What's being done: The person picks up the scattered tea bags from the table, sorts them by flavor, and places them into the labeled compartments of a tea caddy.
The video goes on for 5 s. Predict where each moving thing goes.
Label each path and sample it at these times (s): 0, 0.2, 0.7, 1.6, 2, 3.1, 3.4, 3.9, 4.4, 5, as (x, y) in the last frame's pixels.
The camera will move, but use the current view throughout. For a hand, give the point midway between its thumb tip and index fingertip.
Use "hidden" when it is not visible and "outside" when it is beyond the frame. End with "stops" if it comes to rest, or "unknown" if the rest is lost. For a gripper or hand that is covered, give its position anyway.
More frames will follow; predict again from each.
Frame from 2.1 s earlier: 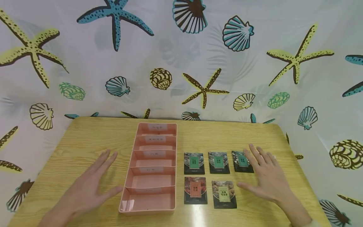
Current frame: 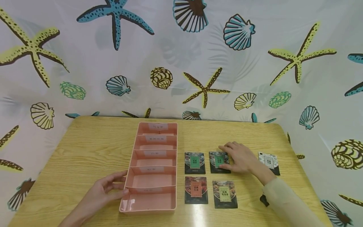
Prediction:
black tea bag with green label: (220, 162) (220, 162) (219, 161) (220, 161) (220, 158) (201, 160) (192, 162) (178, 173) (167, 191) (156, 198)
right hand: (206, 152) (206, 152) (206, 153) (209, 149) (209, 148) (195, 153) (188, 155) (176, 164) (164, 175) (154, 185)

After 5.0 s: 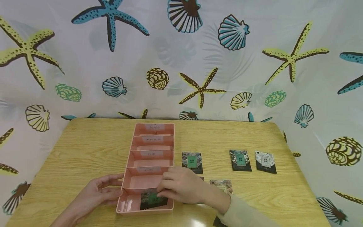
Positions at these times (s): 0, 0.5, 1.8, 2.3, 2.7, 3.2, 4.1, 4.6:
right hand: (151, 185) (154, 185) (178, 160) (180, 158) (180, 156) (179, 156) (180, 156) (180, 153)

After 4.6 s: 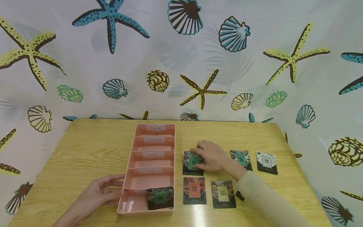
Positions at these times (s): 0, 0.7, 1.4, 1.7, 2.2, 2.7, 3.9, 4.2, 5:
black tea bag with green label: (193, 163) (197, 166) (197, 164) (195, 164) (186, 171) (175, 182) (156, 207) (158, 207) (162, 202)
right hand: (181, 154) (184, 156) (184, 157) (183, 158) (177, 164) (168, 175) (149, 195) (149, 198) (166, 183)

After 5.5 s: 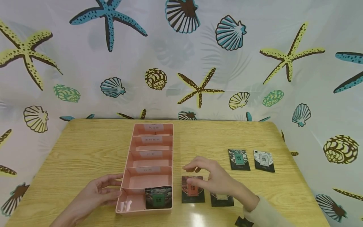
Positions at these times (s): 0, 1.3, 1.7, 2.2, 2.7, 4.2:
right hand: (176, 168) (180, 170) (181, 173) (180, 177) (179, 177) (182, 175)

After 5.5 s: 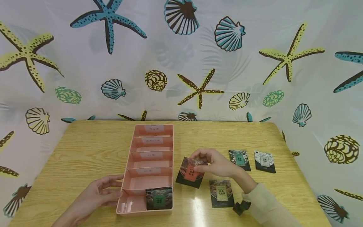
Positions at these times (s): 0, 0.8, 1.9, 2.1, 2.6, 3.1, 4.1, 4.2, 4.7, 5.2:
black tea bag with red label: (191, 173) (170, 167) (151, 179) (149, 180) (154, 180) stops
right hand: (181, 160) (165, 156) (146, 166) (145, 168) (149, 164) (161, 158) (185, 158) (187, 159) (199, 163) (205, 170)

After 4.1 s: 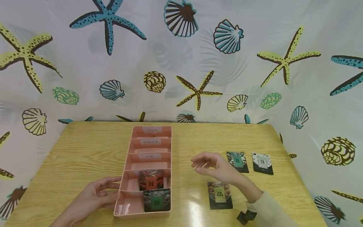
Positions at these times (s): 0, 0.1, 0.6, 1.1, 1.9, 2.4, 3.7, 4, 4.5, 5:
black tea bag with yellow label: (220, 195) (220, 195) (220, 195) (220, 195) (220, 195) (220, 195) (218, 191) (214, 185) (204, 176) (196, 167)
right hand: (184, 160) (186, 160) (197, 165) (204, 171) (206, 176) (206, 178) (204, 172) (201, 169) (194, 160) (187, 153)

